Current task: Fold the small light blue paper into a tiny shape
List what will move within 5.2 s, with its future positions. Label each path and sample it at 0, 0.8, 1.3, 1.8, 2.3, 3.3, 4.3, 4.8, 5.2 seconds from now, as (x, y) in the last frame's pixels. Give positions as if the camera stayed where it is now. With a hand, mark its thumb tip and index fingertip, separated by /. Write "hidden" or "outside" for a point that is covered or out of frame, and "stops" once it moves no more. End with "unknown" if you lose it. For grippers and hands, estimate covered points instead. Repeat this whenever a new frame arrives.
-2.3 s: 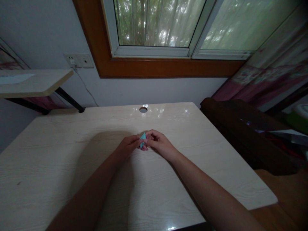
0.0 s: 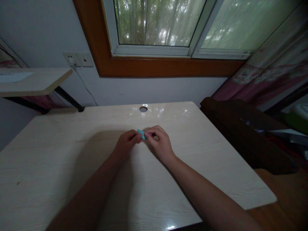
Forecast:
right hand: (146, 135)/(146, 136) (145, 138)/(142, 137) (143, 142)/(142, 141) (143, 143)/(142, 140) (145, 140)/(143, 138) (145, 137)/(146, 138) (145, 138)/(147, 139) (146, 136)/(146, 135) (147, 137)/(146, 135)

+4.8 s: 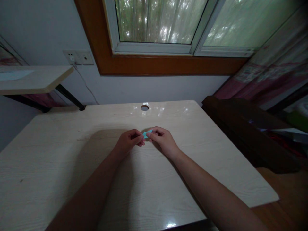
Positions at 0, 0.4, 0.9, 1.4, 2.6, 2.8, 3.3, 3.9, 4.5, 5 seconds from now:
small light blue folded paper: (146, 133) (146, 133) (146, 136) (146, 141) (146, 135) stops

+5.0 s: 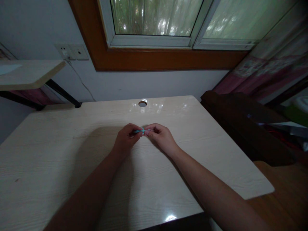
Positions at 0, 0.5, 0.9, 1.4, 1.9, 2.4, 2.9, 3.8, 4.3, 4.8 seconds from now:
right hand: (145, 132)/(145, 130) (145, 133)/(145, 129) (146, 132)/(145, 129) (146, 132)/(146, 132) stops

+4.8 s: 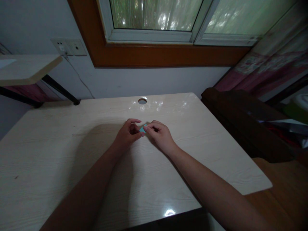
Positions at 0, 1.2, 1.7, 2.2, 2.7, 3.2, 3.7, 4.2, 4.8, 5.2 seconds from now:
left hand: (145, 134)/(140, 123) (144, 133)/(140, 123) (145, 134)/(140, 123) (144, 134)/(140, 123) (143, 134)/(140, 123) (145, 134)/(141, 123) (145, 134)/(141, 122) (144, 132)/(138, 122) (143, 132)/(139, 122) (136, 124)/(136, 120)
right hand: (145, 128)/(144, 131) (146, 127)/(145, 129) (146, 128)/(145, 132) (150, 122)/(148, 131) (145, 129)/(145, 132) (144, 129)/(144, 134) (144, 129)/(144, 133) (144, 130)/(145, 132) (146, 127)/(146, 134) (151, 122)/(149, 128)

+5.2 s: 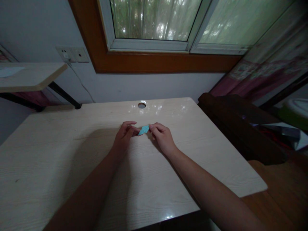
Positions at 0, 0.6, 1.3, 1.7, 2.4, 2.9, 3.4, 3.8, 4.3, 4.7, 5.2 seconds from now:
small light blue folded paper: (144, 130) (145, 129) (150, 125) (145, 133) (141, 134) (143, 135) (144, 132) (143, 134) (144, 132) (144, 132) (145, 129)
left hand: (136, 127)/(136, 124) (143, 133)/(142, 137) (140, 131)/(140, 134) (140, 130)/(142, 134) (141, 132)/(140, 131) (142, 133)/(139, 127) (143, 136)/(140, 126) (142, 135)/(140, 126) (142, 136)/(140, 127) (141, 136)/(140, 128) (141, 136)/(141, 135)
right hand: (150, 126)/(148, 132) (148, 129)/(147, 133) (151, 126)/(151, 131) (148, 136)/(143, 132) (149, 135)/(144, 132) (147, 137)/(144, 137) (149, 135)/(146, 134) (146, 137)/(143, 135) (146, 137)/(143, 136) (145, 137)/(143, 137) (146, 133)/(145, 133)

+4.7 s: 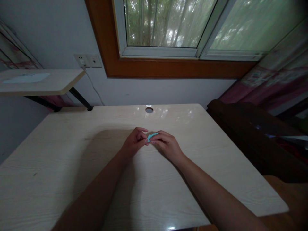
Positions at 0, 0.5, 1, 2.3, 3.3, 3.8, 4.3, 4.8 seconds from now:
left hand: (149, 141)/(147, 132) (148, 141)/(148, 140) (147, 139)/(147, 140) (150, 141)/(145, 137) stops
right hand: (152, 141)/(150, 141) (153, 138)/(153, 138) (153, 138)/(153, 138) (152, 138)/(152, 137) (152, 137)/(153, 136) (152, 137)/(152, 137) (153, 136)/(154, 133) (152, 137)/(157, 131)

